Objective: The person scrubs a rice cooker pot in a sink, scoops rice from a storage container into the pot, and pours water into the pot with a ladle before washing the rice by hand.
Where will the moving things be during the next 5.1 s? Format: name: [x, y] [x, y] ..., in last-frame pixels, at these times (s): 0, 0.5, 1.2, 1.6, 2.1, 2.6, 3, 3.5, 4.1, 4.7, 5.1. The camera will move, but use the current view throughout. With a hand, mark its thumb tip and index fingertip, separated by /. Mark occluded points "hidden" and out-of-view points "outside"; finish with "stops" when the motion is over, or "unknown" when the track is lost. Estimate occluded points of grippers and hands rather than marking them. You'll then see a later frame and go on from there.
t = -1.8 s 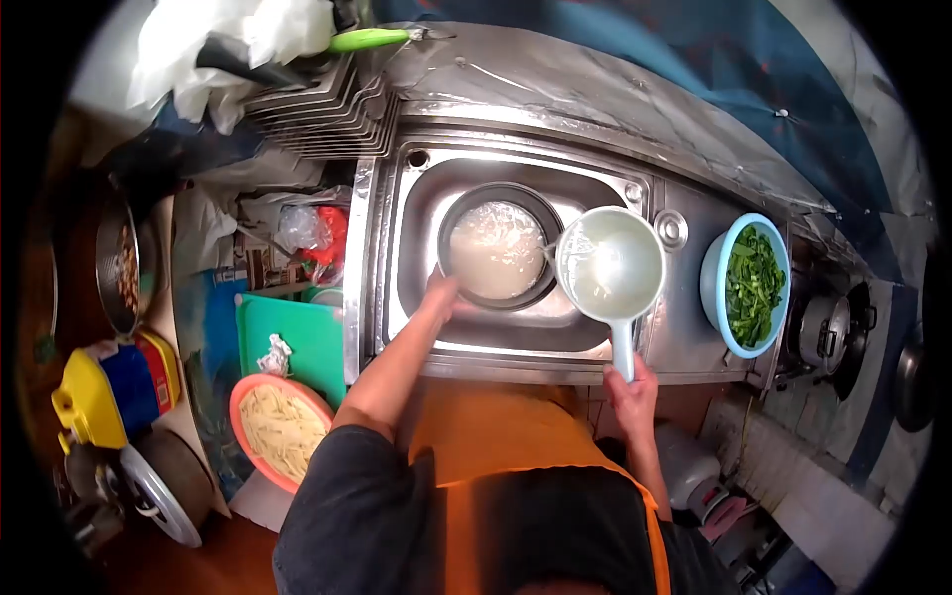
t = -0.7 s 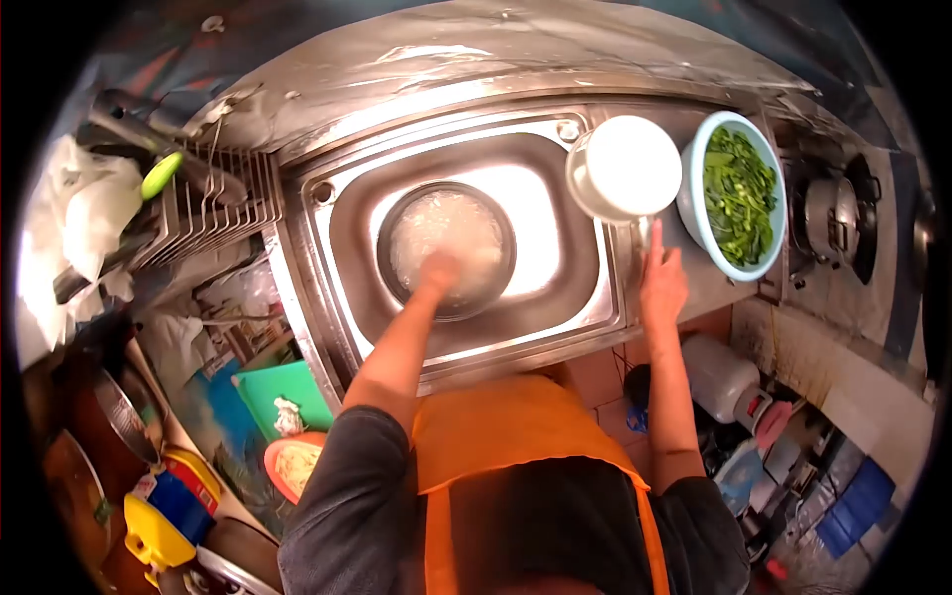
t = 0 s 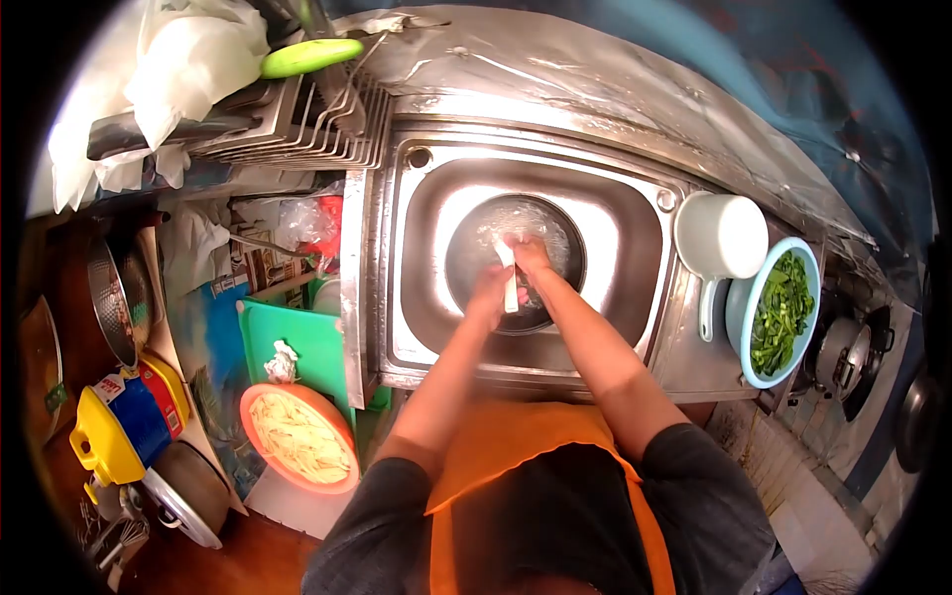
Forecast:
white plastic rice paddle: [507, 265] [500, 262] [499, 308] [516, 317] [507, 317] [508, 307] [480, 313] [513, 312] [488, 306] [505, 271] [506, 288]
left hand: [502, 260]/[508, 268] [508, 225]/[497, 212] [511, 273]/[504, 278] [504, 276]/[513, 285] [502, 259]/[514, 246] [520, 271]/[522, 246] [510, 268]/[499, 256] [506, 279]/[512, 286] [501, 259]/[524, 251] [517, 268]/[516, 244] [502, 284]/[490, 279]
right hand: [506, 236]/[508, 243] [519, 222]/[516, 214] [530, 279]/[527, 276] [502, 279]/[504, 286] [506, 260]/[500, 251] [511, 250]/[519, 240] [518, 266]/[518, 265] [503, 291]/[501, 292] [511, 265]/[513, 247] [523, 253]/[524, 234] [529, 286]/[527, 280]

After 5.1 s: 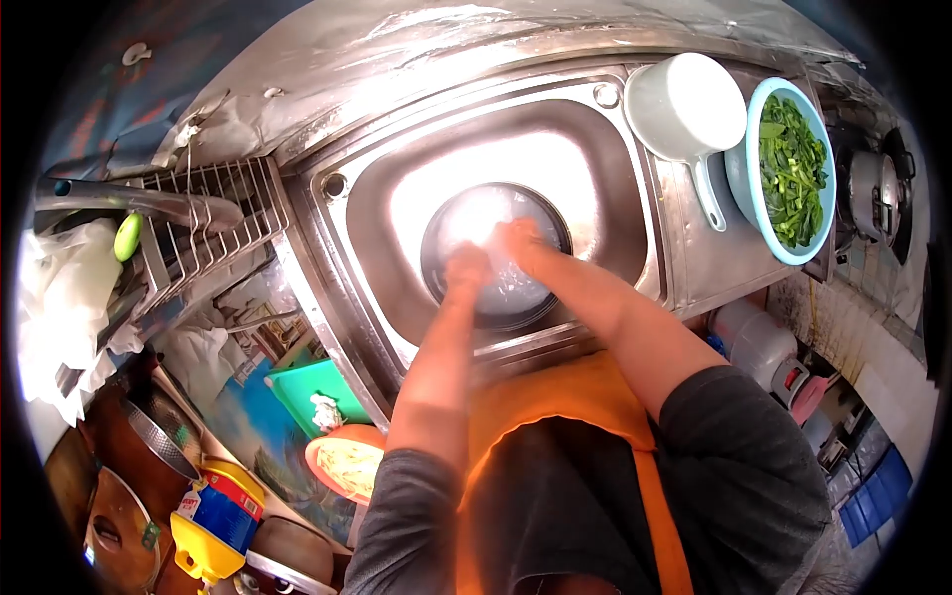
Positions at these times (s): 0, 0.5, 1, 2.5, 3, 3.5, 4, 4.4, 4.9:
white plastic rice paddle: [482, 261] [493, 279] hidden [489, 297] [503, 303] [472, 279] [474, 295] [477, 302] [529, 282]
left hand: [482, 256]/[471, 254] [488, 231]/[509, 239] [462, 243]/[480, 228] [507, 246]/[512, 245] [460, 232]/[485, 210] [483, 226]/[475, 214] [490, 245]/[494, 249] [470, 239]/[502, 229] [493, 238]/[493, 224]
right hand: [513, 244]/[510, 238] [483, 239]/[493, 243] [468, 244]/[471, 230] [482, 267]/[483, 261] [471, 234]/[471, 214] [487, 224]/[484, 217] [499, 255]/[505, 257] [470, 247]/[469, 240] [486, 210]/[489, 207]

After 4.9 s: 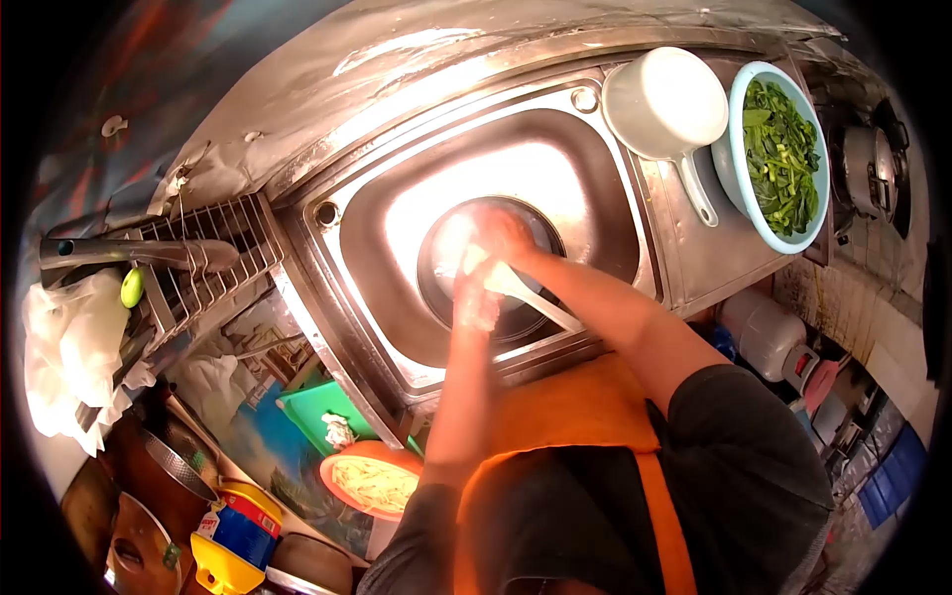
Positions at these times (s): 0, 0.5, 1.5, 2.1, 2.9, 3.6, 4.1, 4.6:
white plastic rice paddle: [524, 293] [512, 276] [487, 240] [504, 242] [779, 191] stops
left hand: [483, 254]/[484, 240] [472, 235]/[480, 243] [456, 264]/[458, 261] [459, 273]/[460, 267] [473, 241]/[475, 225] [493, 268]/[485, 268] [459, 244]/[496, 234] [443, 255]/[484, 228]
right hand: [476, 225]/[480, 222] [475, 241]/[480, 237] [511, 262]/[481, 244] [534, 277]/[508, 256] [504, 253]/[488, 236] [510, 261]/[517, 253] [479, 250]/[477, 251] [476, 242]/[471, 235]

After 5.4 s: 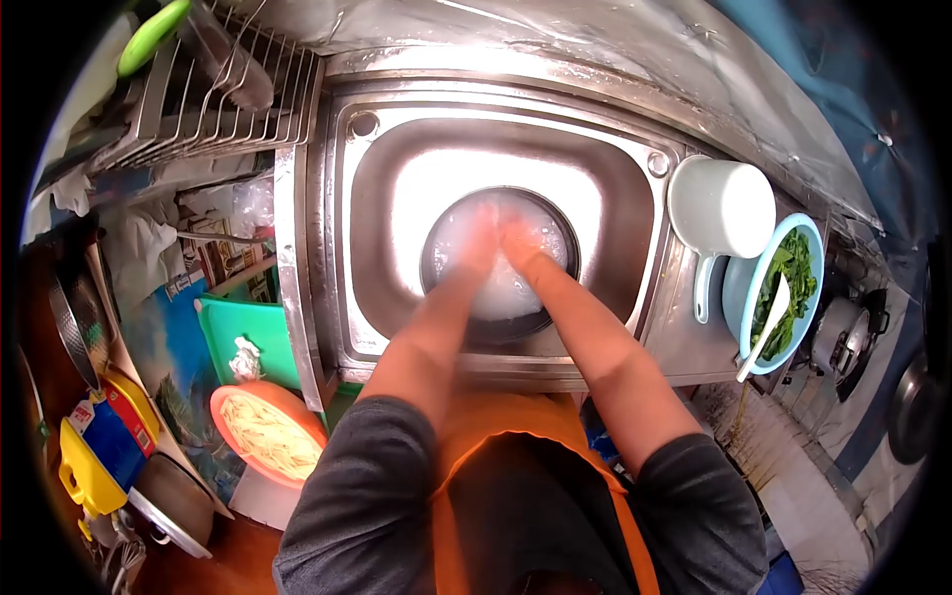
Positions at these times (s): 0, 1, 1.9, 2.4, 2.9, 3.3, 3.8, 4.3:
left hand: [492, 230]/[491, 209] [457, 232]/[506, 227] [495, 218]/[491, 204] [496, 269]/[485, 264] [460, 230]/[500, 223] [467, 231]/[514, 231] [494, 228]/[493, 222] [496, 267]/[495, 272]
right hand: [505, 232]/[501, 224] [498, 229]/[496, 221] [503, 225]/[499, 215] [507, 282]/[514, 274] [477, 253]/[475, 233] [497, 233]/[493, 227] [515, 242]/[510, 233] [504, 268]/[503, 270]

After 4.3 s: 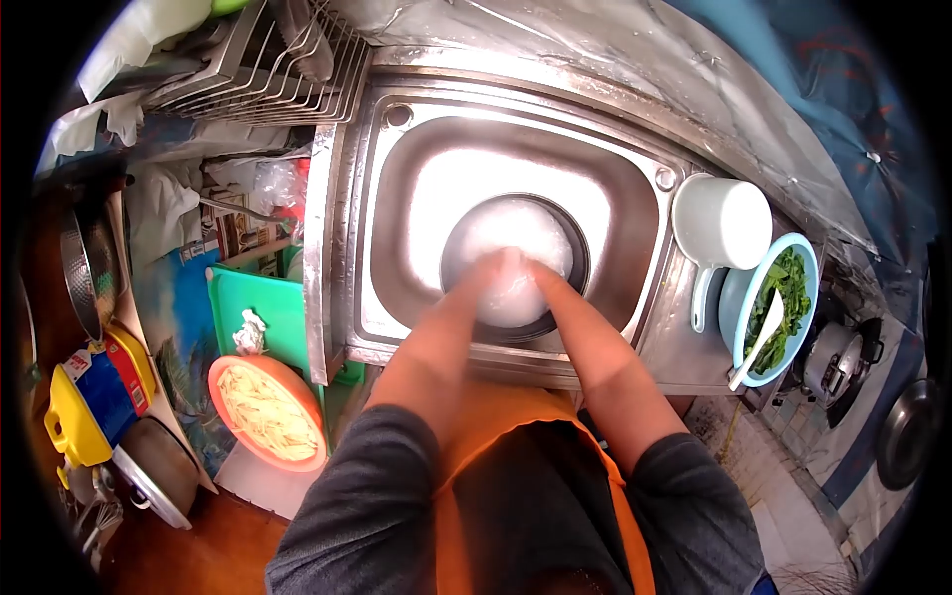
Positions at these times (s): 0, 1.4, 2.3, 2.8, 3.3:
left hand: [506, 265]/[504, 271] [526, 235]/[526, 235] [485, 256]/[488, 235] [460, 267]/[476, 255] [439, 257]/[441, 239]
right hand: [512, 267]/[511, 270] [521, 280]/[525, 278] [489, 279]/[488, 273] [562, 253]/[569, 256] [511, 276]/[513, 269]

